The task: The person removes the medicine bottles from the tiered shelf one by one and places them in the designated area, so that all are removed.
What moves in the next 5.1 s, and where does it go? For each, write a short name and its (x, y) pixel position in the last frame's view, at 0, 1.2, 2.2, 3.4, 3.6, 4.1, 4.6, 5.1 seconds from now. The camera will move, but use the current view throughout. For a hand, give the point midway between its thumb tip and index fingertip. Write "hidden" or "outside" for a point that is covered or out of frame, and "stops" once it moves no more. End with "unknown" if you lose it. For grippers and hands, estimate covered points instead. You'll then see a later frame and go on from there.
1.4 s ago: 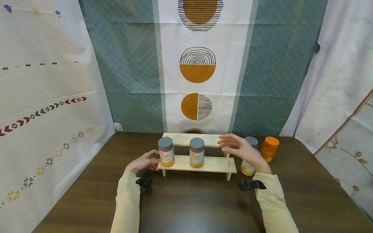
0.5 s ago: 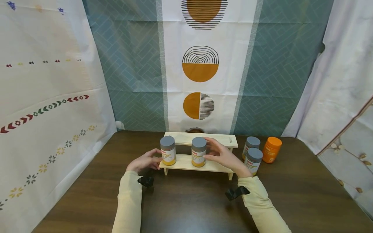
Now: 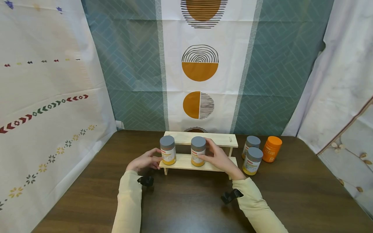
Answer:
gray-capped medicine bottle: (198, 151) (202, 150) (221, 139) (247, 133) (251, 132) (260, 131) (273, 137) (282, 142)
right hand: (198, 147) (202, 144) (222, 133) (249, 127) (254, 127) (262, 127) (276, 133) (286, 139)

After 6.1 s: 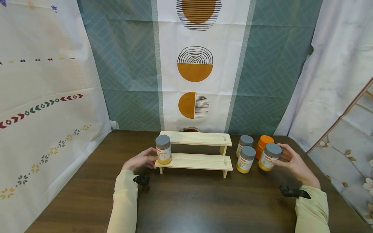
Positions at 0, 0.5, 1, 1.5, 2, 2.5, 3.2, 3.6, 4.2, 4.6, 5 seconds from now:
right hand: (272, 154) (269, 157) (268, 156) (271, 152) (268, 142) (256, 138) (245, 134) (231, 132) (213, 131) (199, 132) (187, 133)

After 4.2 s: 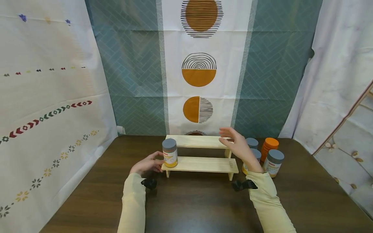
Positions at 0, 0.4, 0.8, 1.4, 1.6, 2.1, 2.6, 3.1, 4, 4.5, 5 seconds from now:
gray-capped medicine bottle: (170, 153) (170, 153) (170, 153) (170, 153) (170, 153) (170, 153) (169, 153) (169, 153) (172, 148) (174, 149) (182, 148)
right hand: (218, 134) (204, 134) (193, 136) (183, 139) (181, 141) (175, 144) (170, 148) (169, 149) (172, 145) (173, 146) (181, 144)

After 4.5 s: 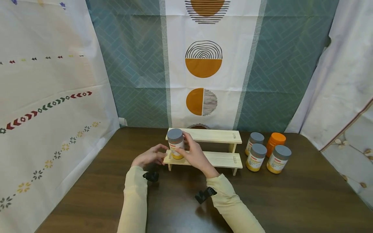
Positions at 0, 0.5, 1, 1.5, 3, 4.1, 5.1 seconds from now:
gray-capped medicine bottle: (177, 144) (185, 143) (206, 138) (223, 137) (255, 128) (293, 127) (300, 140)
right hand: (176, 140) (183, 139) (205, 135) (223, 134) (257, 125) (297, 122) (304, 136)

